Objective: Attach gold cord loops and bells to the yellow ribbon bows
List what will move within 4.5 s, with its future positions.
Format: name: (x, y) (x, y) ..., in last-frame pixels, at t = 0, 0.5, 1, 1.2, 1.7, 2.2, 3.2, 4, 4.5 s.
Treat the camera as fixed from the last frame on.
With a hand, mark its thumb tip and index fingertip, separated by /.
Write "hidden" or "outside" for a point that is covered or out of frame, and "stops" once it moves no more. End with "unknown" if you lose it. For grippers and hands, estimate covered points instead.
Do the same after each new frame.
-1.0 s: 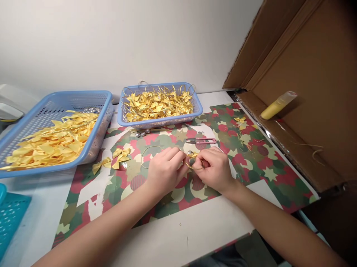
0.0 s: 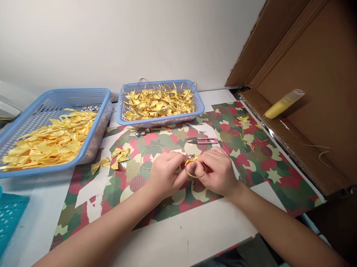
pink thread snips: (203, 141) (203, 141) (203, 143) (205, 140) (209, 152) (207, 154) (211, 151) (209, 153) (214, 147)
left hand: (191, 162)/(184, 172) (191, 160)/(185, 177) (186, 158)/(179, 165) (185, 158)/(180, 151) (189, 156)/(190, 153) (193, 158)/(192, 152) (191, 158)/(188, 159) (187, 160)/(190, 160) (188, 159)/(182, 163)
right hand: (198, 161)/(201, 172) (198, 161)/(203, 172) (201, 145)/(207, 141) (204, 142)/(210, 142) (202, 156)/(213, 154) (200, 157)/(210, 156) (206, 152)/(214, 154) (203, 153)/(211, 156) (208, 150)/(216, 151)

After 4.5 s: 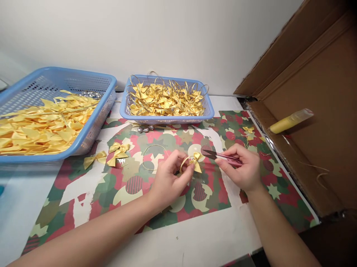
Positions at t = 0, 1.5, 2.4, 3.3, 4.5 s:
yellow ribbon bow with gold loop and bell: (196, 162) (196, 159) (195, 160) (195, 161) (204, 164)
pink thread snips: (222, 156) (213, 163) (211, 164) (211, 165) (235, 151)
left hand: (193, 165)/(187, 169) (195, 164)/(195, 155) (194, 164)/(196, 155) (194, 163)/(195, 155) (197, 171)/(179, 183)
right hand: (216, 159)/(224, 161) (204, 166)/(216, 165) (206, 166)/(214, 167) (207, 165)/(213, 168) (210, 155)/(211, 162)

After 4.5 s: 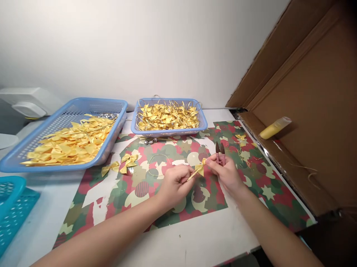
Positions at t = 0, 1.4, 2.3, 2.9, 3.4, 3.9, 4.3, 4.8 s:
pink thread snips: (220, 154) hidden (210, 167) stops
thin gold cord: (157, 162) hidden (159, 162) (177, 167) (175, 166) (181, 170) (177, 169) (176, 169)
left hand: (195, 174)/(180, 184) (157, 175)/(162, 168) (159, 162)/(164, 157) (180, 160)/(173, 171) (174, 152)/(177, 159) (186, 169)/(184, 172) (182, 167)/(178, 172) (179, 162)/(176, 168)
right hand: (205, 159)/(207, 166) (200, 126)/(203, 131) (172, 158)/(171, 163) (187, 156)/(185, 154) (183, 161)/(183, 165) (185, 161)/(184, 166) (183, 162)/(182, 164) (180, 165)/(184, 169)

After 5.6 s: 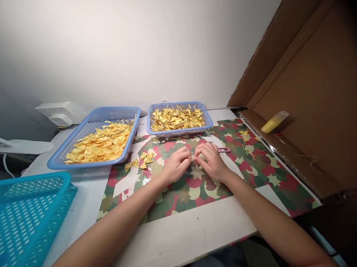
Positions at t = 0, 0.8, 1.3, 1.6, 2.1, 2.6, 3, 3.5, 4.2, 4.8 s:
left hand: (190, 158)/(186, 165) (189, 159)/(185, 163) (188, 149)/(180, 160) (191, 151)/(183, 162) (190, 150)/(182, 161) (191, 150)/(186, 160) (191, 149)/(186, 161) (189, 149)/(185, 160) (190, 148)/(183, 160) (187, 147)/(180, 158)
right hand: (194, 156)/(197, 160) (193, 161)/(194, 162) (193, 165)/(197, 169) (194, 159)/(195, 159) (195, 167)/(196, 168) (190, 162)/(191, 159) (192, 161)/(192, 161) (192, 165)/(191, 163) (190, 161)/(192, 163) (193, 161)/(194, 168)

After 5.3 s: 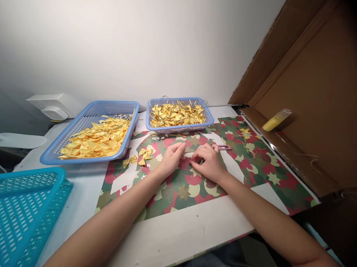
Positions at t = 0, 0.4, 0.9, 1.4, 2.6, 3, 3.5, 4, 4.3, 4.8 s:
pink thread snips: (222, 148) (222, 148) (222, 148) (222, 148) (222, 148) (222, 148) (222, 148) (218, 146) (217, 144) (206, 152)
thin gold cord: (187, 157) (187, 155) (186, 156) (186, 155) (188, 152) (198, 157) (203, 163) (202, 158) (200, 155) (197, 153)
left hand: (187, 143)/(180, 155) (189, 143)/(182, 155) (188, 143)/(181, 155) (190, 144)/(182, 155) (184, 141)/(180, 152) (200, 158)/(202, 149) (206, 161)/(198, 170) (203, 157)/(199, 167) (199, 151)/(197, 159) (198, 148)/(197, 157)
right hand: (192, 159)/(195, 162) (189, 161)/(188, 157) (188, 164)/(188, 157) (189, 156)/(187, 159) (196, 156)/(196, 161) (200, 158)/(203, 162) (208, 164)/(209, 167) (212, 152)/(217, 146) (214, 146)/(220, 149) (206, 153)/(209, 162)

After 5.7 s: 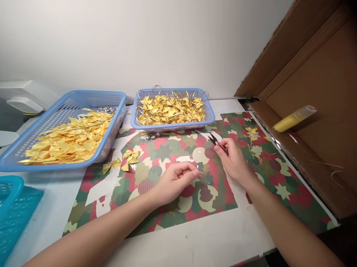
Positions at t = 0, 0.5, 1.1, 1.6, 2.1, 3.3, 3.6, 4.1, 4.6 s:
pink thread snips: (219, 145) (182, 158) (237, 143) (219, 141) (216, 149) stops
thin gold cord: (201, 175) (207, 198) (206, 196) (167, 144) (150, 143) (189, 203) (195, 214) (217, 167) (195, 171)
yellow ribbon bow: (133, 157) (133, 157) (133, 157) (133, 157) (133, 157) (133, 157) (133, 157) (145, 159) (156, 160)
left hand: (201, 170)/(197, 181) (206, 199)/(204, 207) (206, 201)/(206, 204) (162, 142)/(166, 146) (143, 140)/(150, 147) outside outside (140, 165)/(133, 167) (151, 172)/(152, 167)
right hand: (215, 146)/(219, 149) (180, 162)/(180, 160) (236, 143)/(239, 149) (217, 141)/(221, 144) (262, 149)/(250, 153) (181, 203)/(172, 218) (187, 171)/(192, 180) (229, 140)/(224, 138) (196, 160)/(195, 162)

